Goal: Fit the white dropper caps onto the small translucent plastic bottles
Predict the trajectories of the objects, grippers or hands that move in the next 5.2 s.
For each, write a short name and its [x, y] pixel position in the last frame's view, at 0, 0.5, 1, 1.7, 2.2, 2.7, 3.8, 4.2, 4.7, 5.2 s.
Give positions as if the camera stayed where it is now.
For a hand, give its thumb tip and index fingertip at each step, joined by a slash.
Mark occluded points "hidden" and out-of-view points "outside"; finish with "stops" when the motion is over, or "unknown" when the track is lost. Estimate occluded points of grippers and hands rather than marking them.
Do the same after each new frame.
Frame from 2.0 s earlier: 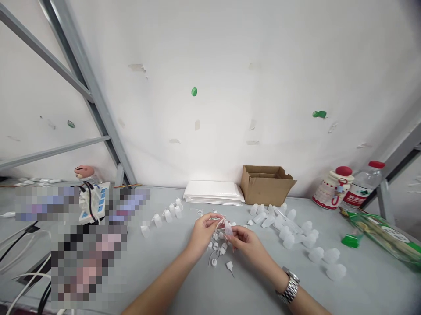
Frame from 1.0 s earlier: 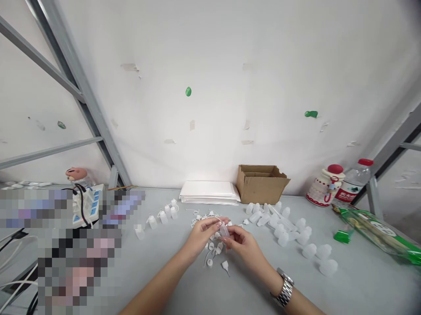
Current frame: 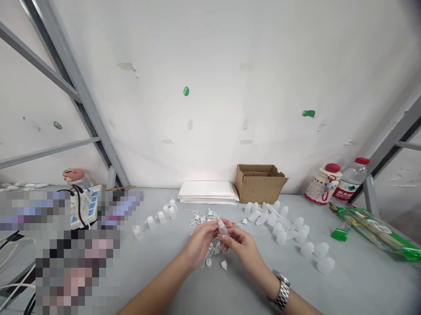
small translucent plastic bottle: [223, 230] [224, 236] [221, 231] [223, 231] [223, 227] [224, 230] [225, 230] [222, 231] [243, 214] [236, 216]
thin white cap tether: [217, 217] [219, 216] [216, 220] [216, 211] [215, 210] [212, 214] [218, 209] [211, 213] [235, 195] [230, 200]
left hand: [219, 226]/[229, 222] [219, 227]/[232, 227] [218, 220]/[226, 224] [217, 219]/[228, 218] [215, 216]/[223, 220] [217, 221]/[225, 220] [216, 222]/[227, 216] [220, 221]/[224, 221] [223, 255]/[217, 244] [223, 242]/[219, 239]
right hand: [220, 235]/[220, 238] [228, 235]/[222, 243] [223, 235]/[219, 233] [229, 231]/[220, 241] [226, 231]/[219, 239] [223, 233]/[220, 234] [230, 232]/[220, 241] [223, 233]/[215, 238] [243, 216]/[236, 215] [239, 220]/[230, 221]

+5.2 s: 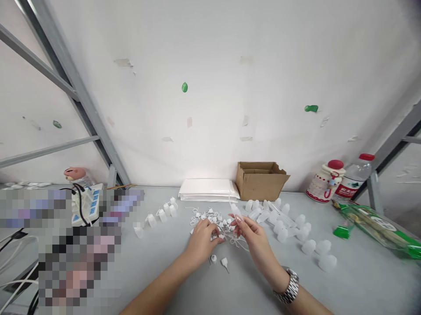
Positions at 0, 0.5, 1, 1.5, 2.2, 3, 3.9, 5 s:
small translucent plastic bottle: [237, 214] [233, 218] [228, 222] [229, 222] [222, 230] [223, 228] [220, 231] [221, 231]
white dropper cap: hidden hidden [214, 216] [202, 212] [214, 218] [215, 219] [215, 222] [216, 223]
thin white cap tether: [230, 198] [226, 203] [221, 206] [221, 206] [213, 208] [210, 211] stops
left hand: [223, 240]/[220, 236] [223, 236]/[223, 234] [214, 214]/[217, 210] [203, 212]/[210, 207] [213, 215]/[216, 214] [213, 212]/[220, 210] [214, 216]/[220, 214] [217, 218]/[219, 211]
right hand: [239, 218]/[231, 218] [233, 223]/[228, 219] [231, 224]/[225, 227] [233, 222]/[227, 232] [223, 233]/[219, 239] [224, 233]/[222, 235] [224, 234]/[220, 242] [222, 235]/[222, 236]

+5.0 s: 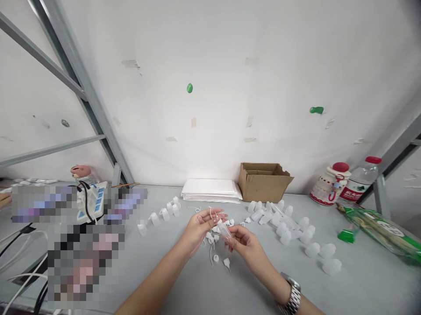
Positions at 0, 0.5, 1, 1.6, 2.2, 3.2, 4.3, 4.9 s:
small translucent plastic bottle: [224, 231] [225, 232] [224, 228] [226, 231] [227, 231] [229, 231] [222, 240] [228, 234]
white dropper cap: [219, 223] [220, 225] [218, 222] [221, 225] [221, 225] [220, 224] [212, 236] [223, 226]
thin white cap tether: [211, 213] [210, 214] [209, 213] [215, 217] [215, 217] [216, 220] [208, 231] [218, 220]
left hand: [220, 218]/[222, 211] [221, 218]/[221, 218] [219, 216]/[219, 213] [222, 218]/[223, 218] [222, 218]/[221, 219] [227, 227]/[228, 222] [214, 212]/[213, 203] [210, 208]/[212, 209]
right hand: [224, 235]/[224, 236] [224, 237]/[224, 235] [227, 234]/[225, 228] [232, 226]/[226, 239] [226, 234]/[226, 235] [226, 233]/[228, 235] [223, 244]/[222, 244] [226, 236]/[225, 240]

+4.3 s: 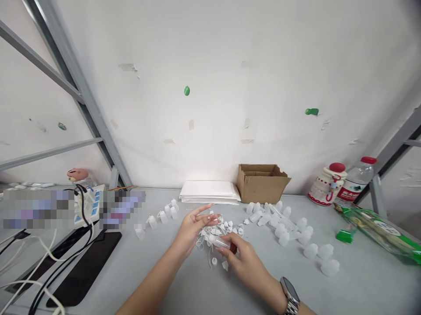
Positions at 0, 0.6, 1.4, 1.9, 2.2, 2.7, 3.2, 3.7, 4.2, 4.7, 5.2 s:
small translucent plastic bottle: [220, 242] [226, 236] [226, 234] [227, 233] [226, 230] [223, 232] [177, 218] [163, 227] stops
small translucent plastic bottle: [250, 208] [250, 208] [250, 208] [250, 208] [250, 208] [250, 208] [250, 208] [250, 208] [250, 209] [242, 210] [246, 223]
white dropper cap: [210, 238] [221, 229] [219, 226] [220, 226] [220, 224] [220, 224] [177, 211] [162, 222] stops
thin white cap tether: [206, 234] [217, 223] [215, 219] [215, 218] [215, 218] hidden hidden hidden hidden hidden hidden
left hand: [212, 214]/[212, 205] [208, 210]/[211, 211] [213, 213]/[217, 218] [214, 216]/[220, 221] [216, 215]/[222, 219] [213, 211]/[218, 209] [222, 254]/[233, 238] [213, 245]/[215, 230] [207, 218]/[209, 210] [220, 231]/[220, 224] [235, 234]/[234, 234]
right hand: [221, 247]/[220, 246] [224, 238]/[223, 242] [227, 236]/[225, 243] [227, 236]/[226, 245] [227, 232]/[226, 242] [224, 234]/[219, 237] [177, 222]/[181, 222] [170, 228]/[174, 224] [255, 204]/[255, 200] [243, 203]/[245, 209] [244, 222]/[244, 222]

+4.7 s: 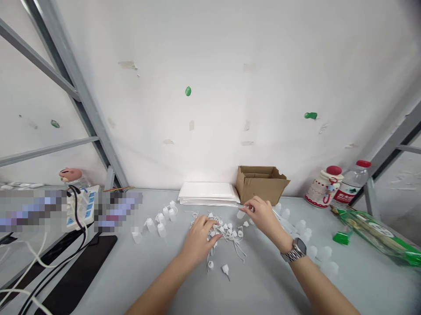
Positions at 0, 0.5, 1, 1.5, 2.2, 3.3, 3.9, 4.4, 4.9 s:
small translucent plastic bottle: [241, 213] [246, 225] [239, 222] [222, 231] [226, 229] [229, 226] [227, 227] stops
thin white cap tether: hidden [233, 234] [215, 221] [213, 222] [222, 221] [231, 213] [232, 216] [234, 221] [234, 225]
left hand: [220, 234]/[220, 226] [235, 237]/[234, 236] [217, 214]/[215, 218] [212, 215]/[211, 218] [220, 222]/[225, 220] [221, 224]/[226, 217] [221, 228]/[227, 221] [220, 222]/[228, 218] [221, 226]/[228, 221]
right hand: [243, 206]/[245, 211] [244, 224]/[244, 225] [234, 221]/[234, 229] [223, 236]/[221, 231] [224, 232]/[224, 231] [233, 231]/[228, 220] [230, 233]/[224, 224] [231, 235]/[228, 223] [229, 237]/[224, 225]

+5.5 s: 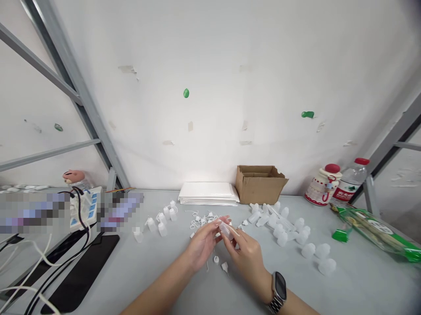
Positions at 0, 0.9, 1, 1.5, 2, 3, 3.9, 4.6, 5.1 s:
small translucent plastic bottle: [225, 229] [225, 228] [224, 227] [225, 228] [226, 231] [233, 224] [223, 232] [225, 230] [225, 228]
thin white cap tether: [231, 227] [230, 226] [230, 226] [230, 225] [236, 233] [242, 233] hidden hidden hidden
left hand: [218, 223]/[227, 218] [218, 223]/[227, 220] [217, 223]/[227, 220] [217, 220]/[226, 218] [225, 225]/[229, 223] [215, 238]/[215, 236] [209, 227]/[220, 223] [214, 227]/[222, 220] [214, 228]/[223, 220]
right hand: [227, 235]/[223, 226] [223, 232]/[226, 247] [223, 231]/[225, 248] [224, 232]/[223, 231] [225, 236]/[221, 231] [233, 227]/[232, 222] [222, 236]/[220, 232] [225, 233]/[222, 231] [229, 221]/[233, 239]

